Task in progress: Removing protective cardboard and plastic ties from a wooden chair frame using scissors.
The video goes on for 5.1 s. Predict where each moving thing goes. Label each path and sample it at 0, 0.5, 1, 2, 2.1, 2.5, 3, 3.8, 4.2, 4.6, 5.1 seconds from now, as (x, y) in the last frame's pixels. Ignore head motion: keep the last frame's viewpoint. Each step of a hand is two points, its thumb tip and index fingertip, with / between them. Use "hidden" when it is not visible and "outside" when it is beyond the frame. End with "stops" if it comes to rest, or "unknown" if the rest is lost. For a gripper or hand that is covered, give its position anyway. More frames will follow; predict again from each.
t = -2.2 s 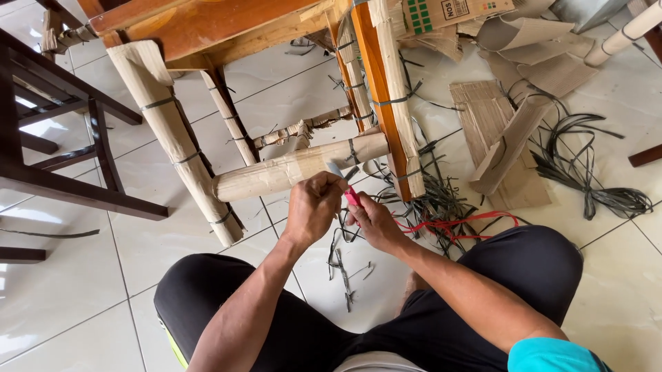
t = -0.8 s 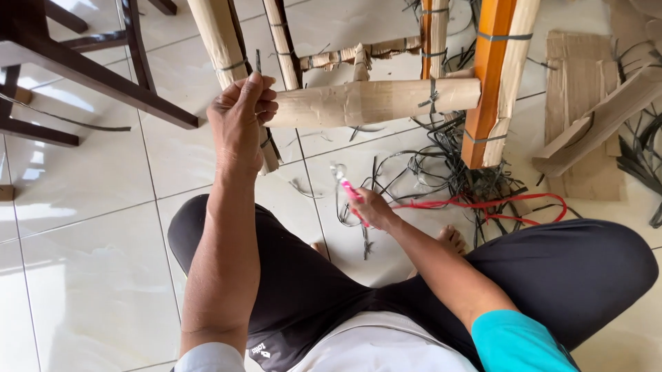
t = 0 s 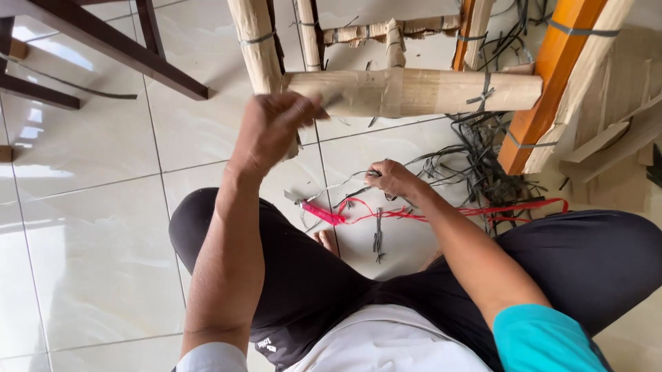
long dark plastic tie: (374, 174) (403, 133) (407, 110) (430, 112) (420, 134) (463, 148) (403, 133) (355, 129) (355, 153) (359, 157) (350, 149)
short dark plastic tie piece: (331, 101) (347, 147) (350, 159) (370, 147) hidden hidden hidden hidden hidden hidden hidden
left hand: (321, 100)/(324, 109) (357, 157)/(357, 170) (364, 102)/(388, 120) (378, 113)/(373, 149) (382, 119)/(369, 165) (383, 153)/(358, 174) (363, 145)/(357, 98) (334, 106)/(345, 86) (340, 73)/(334, 64) (355, 76)/(357, 66) (355, 62)/(345, 81)
right hand: (369, 182)/(372, 186) (448, 140)/(436, 144) (395, 181)/(396, 150) (464, 164)/(441, 159) (496, 155)/(463, 144) (565, 116)/(526, 134) (402, 156)/(394, 176) (360, 115)/(356, 122) (358, 100)/(361, 112) (356, 105)/(353, 112) (358, 97)/(360, 99)

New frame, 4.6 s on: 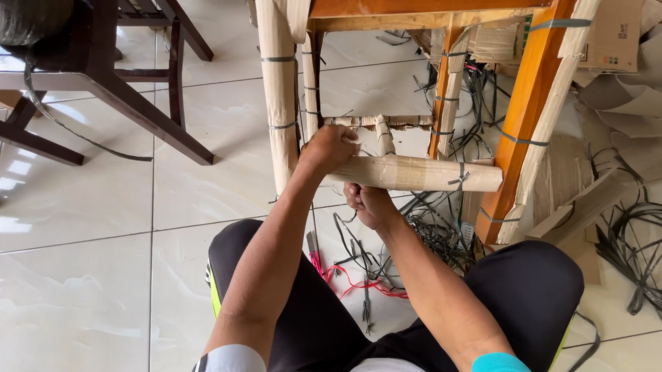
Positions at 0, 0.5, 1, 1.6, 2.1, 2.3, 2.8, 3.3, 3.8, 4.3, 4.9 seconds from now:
long dark plastic tie: (352, 214) (345, 207) (341, 203) (346, 211) (346, 197) (344, 195) (331, 185) (340, 183) (330, 184) stops
left hand: (355, 149)/(356, 142) (358, 140)/(348, 152) (358, 145)/(347, 156) (351, 147)/(344, 141) (344, 152)/(341, 157) (339, 160)/(337, 166) (329, 190)/(336, 212) (337, 203)/(332, 205) (330, 200)/(329, 198) (325, 194)/(324, 194) (327, 191)/(325, 177)
right hand: (353, 171)/(350, 176) (355, 165)/(357, 167) (364, 167)/(360, 167) (355, 167)/(351, 162) (345, 177)/(342, 196) (341, 204)/(329, 209) (326, 232)/(318, 241) (339, 187)/(334, 195) (330, 205)/(324, 187) (331, 209)/(330, 194) (334, 188)/(325, 197)

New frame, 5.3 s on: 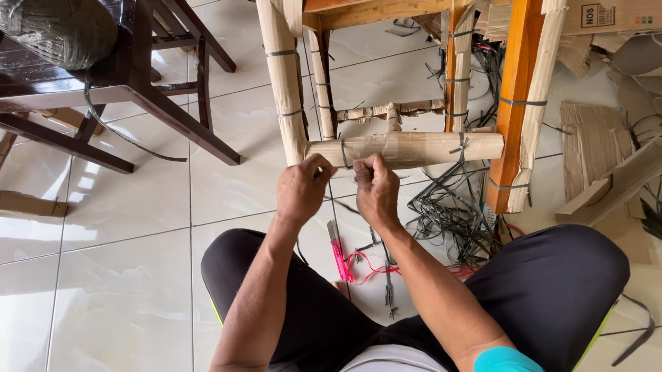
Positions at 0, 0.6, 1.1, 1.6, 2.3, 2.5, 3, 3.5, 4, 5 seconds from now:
left hand: (332, 170)/(330, 174) (326, 136)/(331, 144) (323, 134)/(329, 144) (330, 174)/(330, 177) (349, 172)/(347, 173) (347, 174)/(347, 175) (343, 170)/(349, 176) (340, 172)/(347, 181) (340, 173)/(345, 182) (346, 177)/(346, 180)
right hand: (357, 164)/(355, 170) (338, 184)/(342, 192) (344, 189)/(339, 196) (356, 190)/(356, 199) (360, 160)/(353, 166) (353, 165)/(351, 172) (352, 166)/(348, 166) (349, 175)/(340, 166) (347, 178)/(346, 179) (350, 130)/(350, 135)

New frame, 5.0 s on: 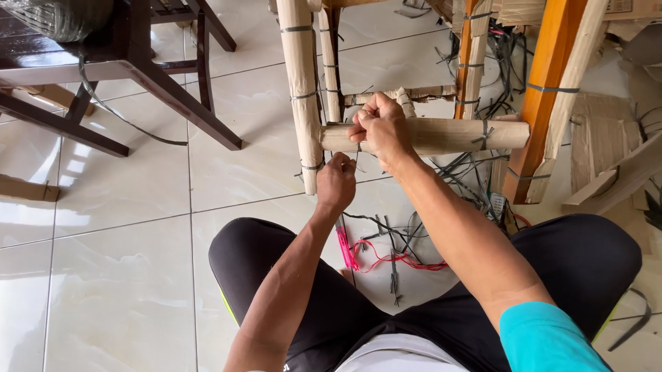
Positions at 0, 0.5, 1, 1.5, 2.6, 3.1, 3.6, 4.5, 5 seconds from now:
pink utility knife with red cord: (343, 244) (343, 244) (341, 230) (379, 247) (377, 173) (362, 165) (375, 198) (409, 237) (410, 236)
long dark plastic tie: (357, 151) (353, 150) (351, 160) (351, 183) (340, 189) (343, 193) (347, 206) (375, 235) (375, 235)
left hand: (352, 161)/(352, 164) (357, 144)/(362, 156) (353, 148)/(358, 156) (352, 155)/(354, 158) (342, 163)/(343, 174) (342, 166)/(346, 176) (366, 184)/(365, 194) (420, 135)/(432, 121) (423, 139)/(439, 121)
right hand: (361, 110)/(361, 116) (351, 181)/(350, 182) (344, 261)/(333, 243) (374, 254)/(372, 241) (367, 174)/(362, 170) (353, 167)/(349, 170) (362, 198)/(361, 207) (402, 242)/(405, 244) (408, 238)/(408, 241)

